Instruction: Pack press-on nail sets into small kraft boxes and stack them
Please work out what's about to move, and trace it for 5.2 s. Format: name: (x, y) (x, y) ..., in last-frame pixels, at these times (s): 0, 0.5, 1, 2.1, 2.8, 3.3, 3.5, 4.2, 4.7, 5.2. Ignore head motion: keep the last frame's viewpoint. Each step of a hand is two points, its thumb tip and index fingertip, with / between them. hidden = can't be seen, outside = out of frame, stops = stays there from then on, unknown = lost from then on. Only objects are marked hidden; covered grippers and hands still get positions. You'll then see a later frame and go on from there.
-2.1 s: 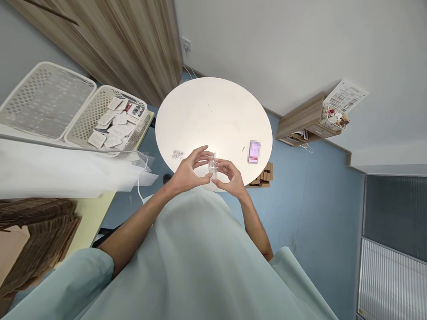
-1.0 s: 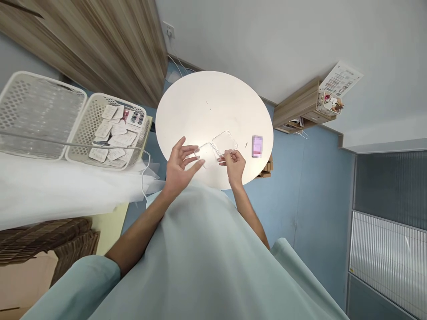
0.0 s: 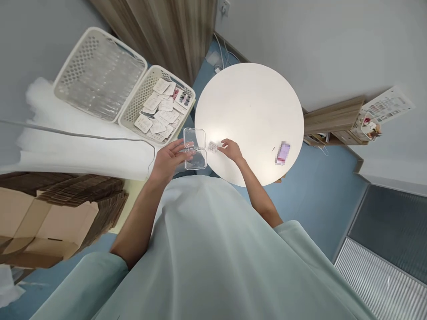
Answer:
clear plastic hinged case: (195, 148) (179, 153) (209, 152) (252, 160) (249, 161) (245, 164) (247, 163) (245, 166) (241, 164) (225, 159)
card of press-on nails: (213, 146) (213, 147) (232, 152) (252, 167) (247, 171) (242, 173) (243, 173) (245, 167) (241, 165) (225, 159)
left hand: (194, 153)/(188, 140) (175, 155)/(172, 145) (206, 154)/(204, 144) (251, 161)/(248, 151) (246, 162)/(245, 152) (240, 165)/(242, 156) (240, 163)/(243, 155) (240, 159)/(242, 148) (237, 160)/(237, 147) (222, 163)/(216, 157)
right hand: (218, 148)/(220, 144) (217, 151)/(219, 146) (238, 152)/(237, 150) (257, 169)/(255, 163) (262, 157)/(259, 153) (260, 144)/(254, 147) (265, 146)/(257, 146) (250, 177)/(251, 171) (246, 171)/(244, 176) (230, 165)/(231, 170)

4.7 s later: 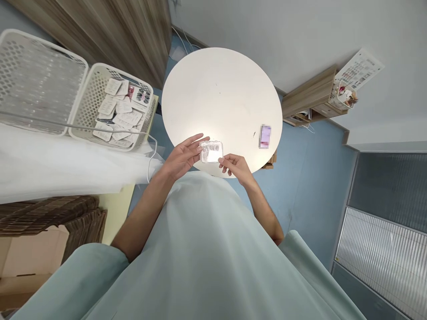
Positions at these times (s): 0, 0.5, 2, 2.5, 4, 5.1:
clear plastic hinged case: (211, 152) (198, 151) hidden hidden hidden hidden
card of press-on nails: (211, 152) (198, 151) hidden hidden hidden hidden
white foam wrapping sheet: hidden hidden hidden hidden (7, 179) (204, 134)
left hand: (204, 147)/(205, 135) (194, 155)/(190, 152) (149, 160)/(148, 153) (80, 153)/(59, 151) (110, 179)/(111, 175) (213, 131)/(213, 133)
right hand: (217, 157)/(220, 164) (202, 155)/(206, 161) (174, 153)/(175, 152) (125, 162)/(127, 161) unknown

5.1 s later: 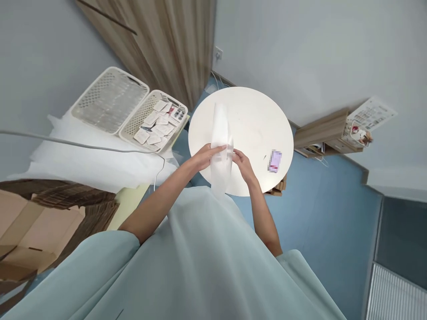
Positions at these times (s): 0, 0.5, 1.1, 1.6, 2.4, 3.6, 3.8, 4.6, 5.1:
clear plastic hinged case: hidden hidden (205, 160) (204, 162) (226, 172) (224, 173) (221, 173) hidden hidden
card of press-on nails: hidden hidden (205, 160) (204, 162) (226, 172) (224, 173) (221, 173) hidden hidden
white foam wrapping sheet: (221, 148) (240, 154) (229, 157) (230, 159) (232, 161) (232, 163) (230, 162) stops
left hand: (228, 145)/(228, 148) (237, 153)/(231, 150) (215, 148)/(213, 146) (199, 169)/(204, 157) (221, 177)/(225, 168) (221, 179)/(224, 168) (220, 177)/(223, 167) (216, 171)/(215, 173) (216, 172)/(214, 173)
right hand: (232, 154)/(229, 151) (256, 156)/(255, 161) (244, 157)/(245, 162) (245, 157)/(247, 163) (242, 175)/(245, 175) (232, 179)/(231, 181) (224, 176)/(223, 179) (224, 176)/(225, 177) (225, 174)/(226, 175)

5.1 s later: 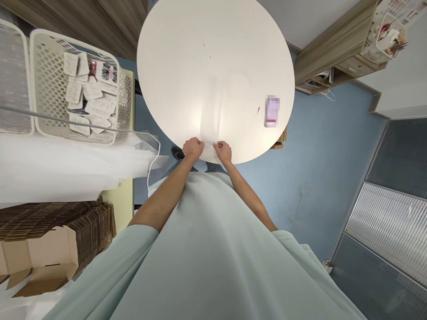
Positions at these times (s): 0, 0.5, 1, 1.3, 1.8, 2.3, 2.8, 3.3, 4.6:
white foam wrapping sheet: (211, 127) (211, 125) (211, 125) (210, 122) (210, 120) (209, 117) (210, 112) (210, 136) (210, 127)
left hand: (203, 143)/(201, 145) (210, 148)/(214, 139) (208, 156)/(214, 143) (206, 154)/(213, 143) (208, 144)/(208, 138) (203, 134)/(200, 130) (207, 134)/(212, 126) (208, 161)/(209, 147) (204, 143)/(209, 132)
right hand: (214, 144)/(216, 144) (214, 143)/(216, 144) (214, 143)/(216, 145) (223, 148)/(215, 140) (217, 143)/(215, 138) (215, 134)/(217, 133) (212, 135)/(209, 126) (211, 158)/(210, 148) (213, 144)/(211, 134)

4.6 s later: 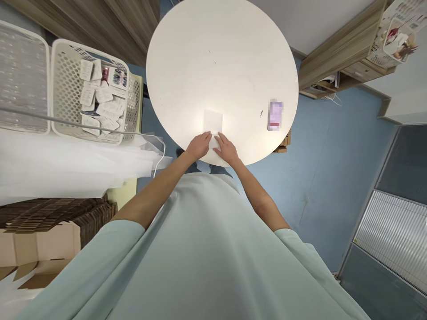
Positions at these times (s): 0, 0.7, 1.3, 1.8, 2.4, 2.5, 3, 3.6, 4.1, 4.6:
white foam wrapping sheet: (213, 130) (208, 138) (205, 135) (202, 139) (190, 135) (189, 133) stops
left hand: (207, 145)/(212, 134) (209, 151)/(206, 144) (204, 139)/(197, 139) (197, 142)/(194, 141) (179, 138)/(180, 133) (179, 139)/(181, 135) (177, 158)/(177, 154) (130, 179)/(131, 170) (81, 231)/(69, 226) (63, 240)/(82, 226)
right hand: (216, 146)/(214, 137) (215, 149)/(215, 144) (214, 137)/(210, 130) (208, 142)/(207, 138) (196, 140)/(194, 140) (199, 141)/(196, 141) (203, 150)/(203, 150) (172, 173)/(175, 170) (97, 225)/(107, 215) (76, 243)/(78, 241)

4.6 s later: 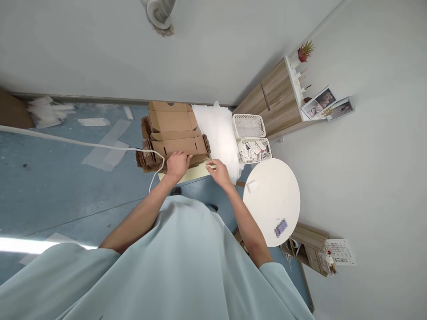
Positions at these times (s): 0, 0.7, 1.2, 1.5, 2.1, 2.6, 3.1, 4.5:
kraft cardboard folding box: (179, 145) (181, 144) (225, 133) (272, 160) (281, 200) (266, 206) stops
left hand: (191, 155)/(192, 157) (189, 157)/(195, 157) (223, 146)/(232, 141) (261, 175)/(268, 177) (264, 209)/(269, 213) (252, 213)/(254, 217) (248, 202)/(249, 204) (252, 200)/(254, 196)
right hand: (207, 166)/(206, 166) (199, 166)/(197, 164) (256, 150)/(255, 147) (291, 177)/(290, 177) (284, 219)/(282, 219) (267, 224)/(265, 223) (268, 213)/(270, 210) (254, 218)/(264, 210)

